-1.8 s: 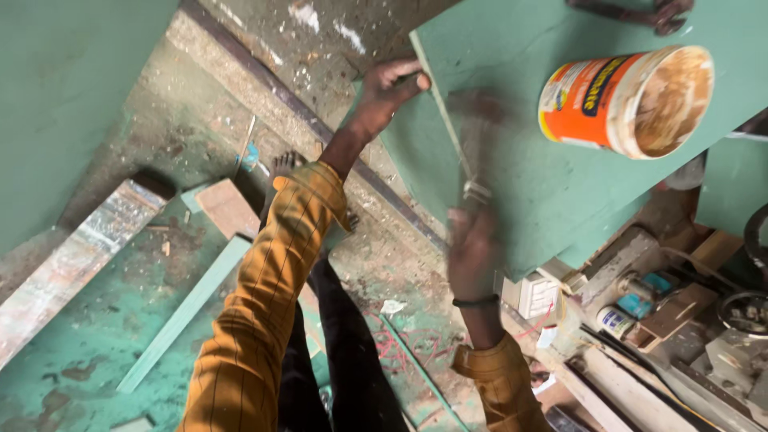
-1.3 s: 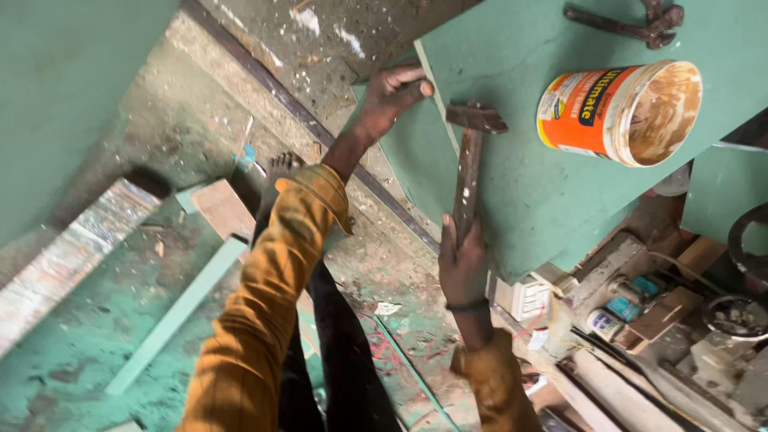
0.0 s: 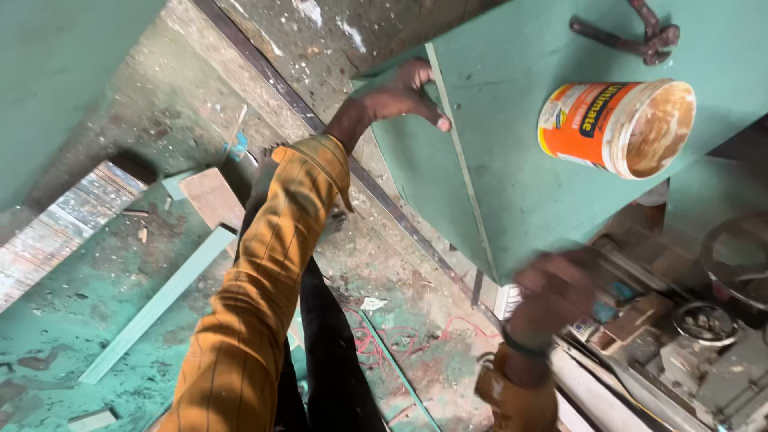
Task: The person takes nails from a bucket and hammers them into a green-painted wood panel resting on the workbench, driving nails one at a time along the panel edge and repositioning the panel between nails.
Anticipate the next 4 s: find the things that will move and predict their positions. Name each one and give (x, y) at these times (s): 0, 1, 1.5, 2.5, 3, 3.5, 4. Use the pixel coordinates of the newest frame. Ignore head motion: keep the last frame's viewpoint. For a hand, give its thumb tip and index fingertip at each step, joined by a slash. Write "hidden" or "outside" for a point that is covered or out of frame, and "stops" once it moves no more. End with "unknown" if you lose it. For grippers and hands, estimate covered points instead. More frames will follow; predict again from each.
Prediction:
hammer with wooden handle: (612, 276) (705, 317) (512, 255) (478, 341) (488, 385) (476, 405) (442, 403)
left hand: (450, 129)/(471, 90) (443, 132)/(466, 95) (432, 115)/(425, 68) (644, 123)/(655, 106) (617, 118)/(609, 110) (621, 143)/(633, 138) (690, 119)/(677, 112)
right hand: (549, 261)/(545, 253) (592, 274)/(576, 263) (497, 294)/(482, 298) (468, 368)/(455, 367) (474, 411)/(452, 402) (467, 429)/(440, 425) (429, 428)/(401, 409)

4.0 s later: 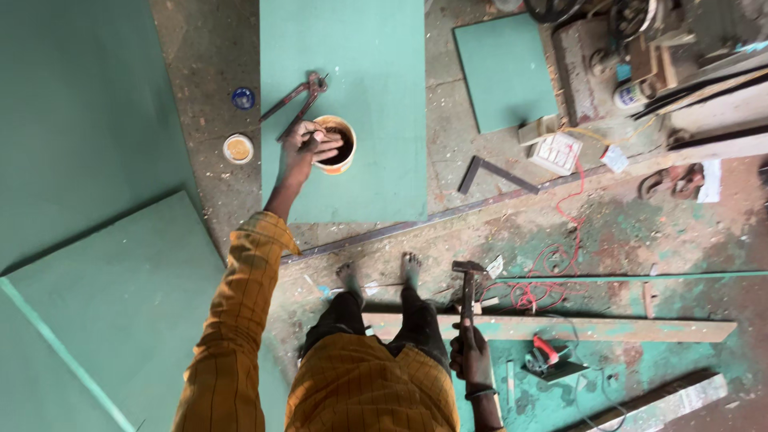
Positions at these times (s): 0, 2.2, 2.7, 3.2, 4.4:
hammer with wooden handle: (468, 302) (424, 301) (405, 253) (386, 234) (443, 234)
right hand: (468, 321)/(454, 327) (415, 334)/(422, 328) (401, 284)/(408, 277) (394, 264)/(403, 256) (419, 270)/(427, 257)

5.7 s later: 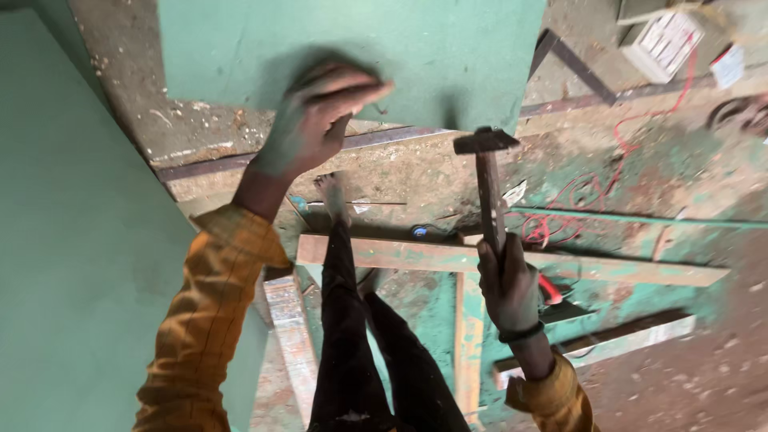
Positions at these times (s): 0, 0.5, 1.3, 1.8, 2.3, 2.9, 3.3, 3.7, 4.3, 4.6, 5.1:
hammer with wooden handle: (490, 194) (489, 208) (434, 131) (438, 165) (425, 161) (465, 130) (432, 156) (505, 143) (449, 101) outside outside
left hand: (354, 111)/(382, 90) (385, 131)/(380, 74) (380, 122)/(346, 41) (374, 119)/(348, 40) (376, 115)/(350, 39) (376, 116)/(350, 39) (376, 117)/(345, 29) (375, 121)/(349, 34) (364, 123)/(337, 32) outside outside
right hand: (481, 245)/(491, 251) (473, 255)/(469, 255) (458, 189)/(468, 182) (458, 216)/(465, 205) (459, 209)/(472, 208) (481, 195)/(490, 192) (460, 197)/(471, 186) (497, 217)/(491, 209) (479, 136)/(458, 147) (496, 67)/(506, 51) (424, 136)/(430, 116)

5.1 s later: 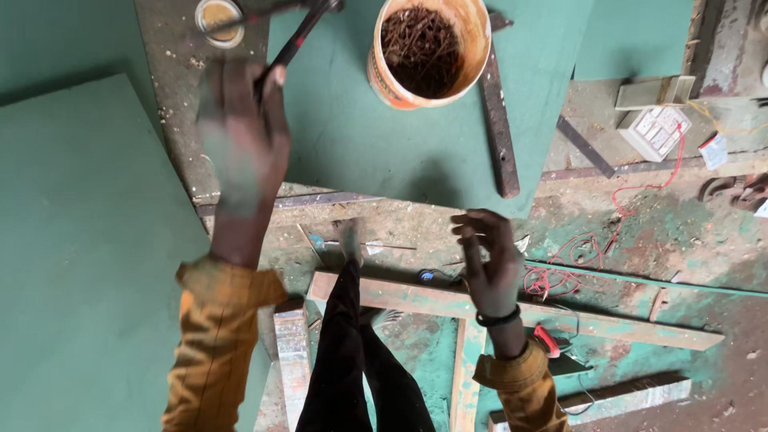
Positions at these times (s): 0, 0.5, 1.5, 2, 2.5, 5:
orange and white bucket of nails: (428, 50) (428, 50) (428, 50) (424, 94) (389, 109) (374, 81)
metal pincers: (288, 30) (359, 101) (473, 216) (462, 188) (457, 148) outside
left hand: (279, 76)/(263, 78) (417, 273)/(416, 240) (471, 168)/(475, 148) (407, 85)/(402, 104) (417, 117)/(370, 72) outside
right hand: (465, 227)/(470, 211) (396, 235)/(389, 202) (473, 197)/(480, 146) (496, 182)/(463, 143) (449, 140)/(444, 132) outside

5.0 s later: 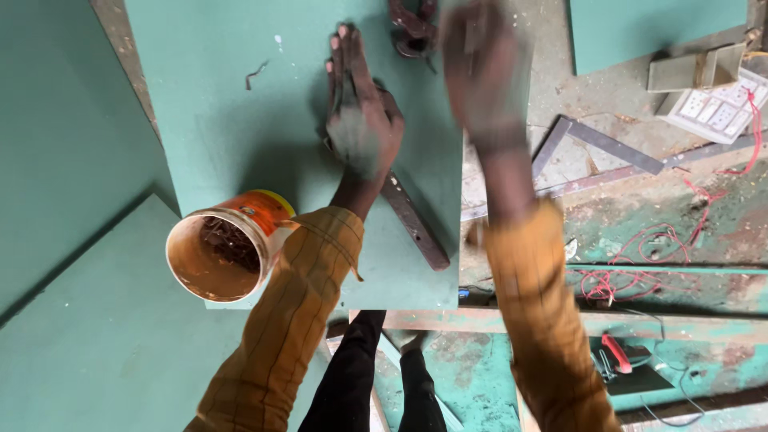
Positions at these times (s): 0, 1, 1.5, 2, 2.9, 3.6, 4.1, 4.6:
hammer with wooden handle: (406, 214) (424, 266) (433, 325) (456, 378) (426, 388) (390, 328) (401, 325) (401, 330)
small nail: hidden hidden hidden (289, 309) hidden (352, 294) (351, 291) (356, 274)
left hand: (371, 89)/(350, 34) (256, 243)/(247, 233) (219, 206)/(222, 202) (290, 311)/(286, 297) (346, 286)/(349, 289) (346, 289)/(347, 295) (348, 284)/(350, 289) (370, 282)/(349, 257)
right hand: (438, 73)/(440, 57) (414, 311)/(419, 315) (428, 369)/(434, 377) (448, 420)/(449, 422) outside (396, 372)/(411, 368) (397, 375)/(415, 369) (401, 386)/(416, 380)

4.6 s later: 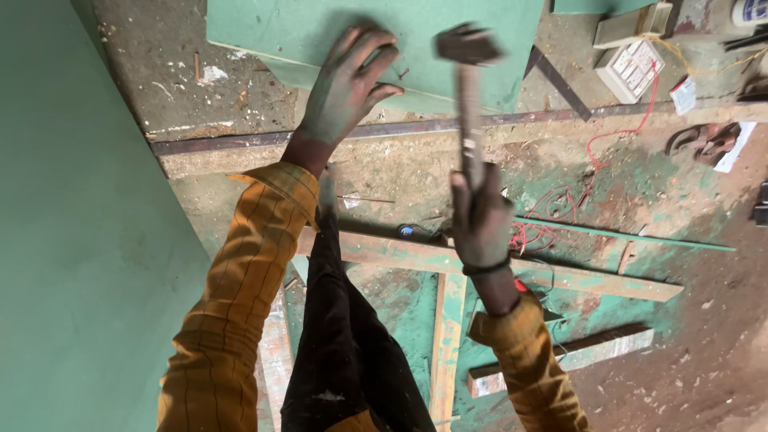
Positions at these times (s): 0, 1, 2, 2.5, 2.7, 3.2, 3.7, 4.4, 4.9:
hammer with wooden handle: (469, 110) (461, 103) outside stops
metal pincers: hidden hidden outside outside outside (444, 38) (460, 22) (450, 34) (430, 1)
left hand: (404, 97)/(396, 47) (388, 91)/(375, 28) (366, 83)/(365, 58) (369, 94)/(365, 57) (391, 80)/(374, 19) (459, 12)/outside (447, 38)/outside (370, 33)/(375, 9) (371, 40)/outside
right hand: (460, 177)/(471, 176) (463, 162)/(472, 172) outside outside outside (496, 68)/(475, 14) (483, 1)/outside (495, 15)/outside outside

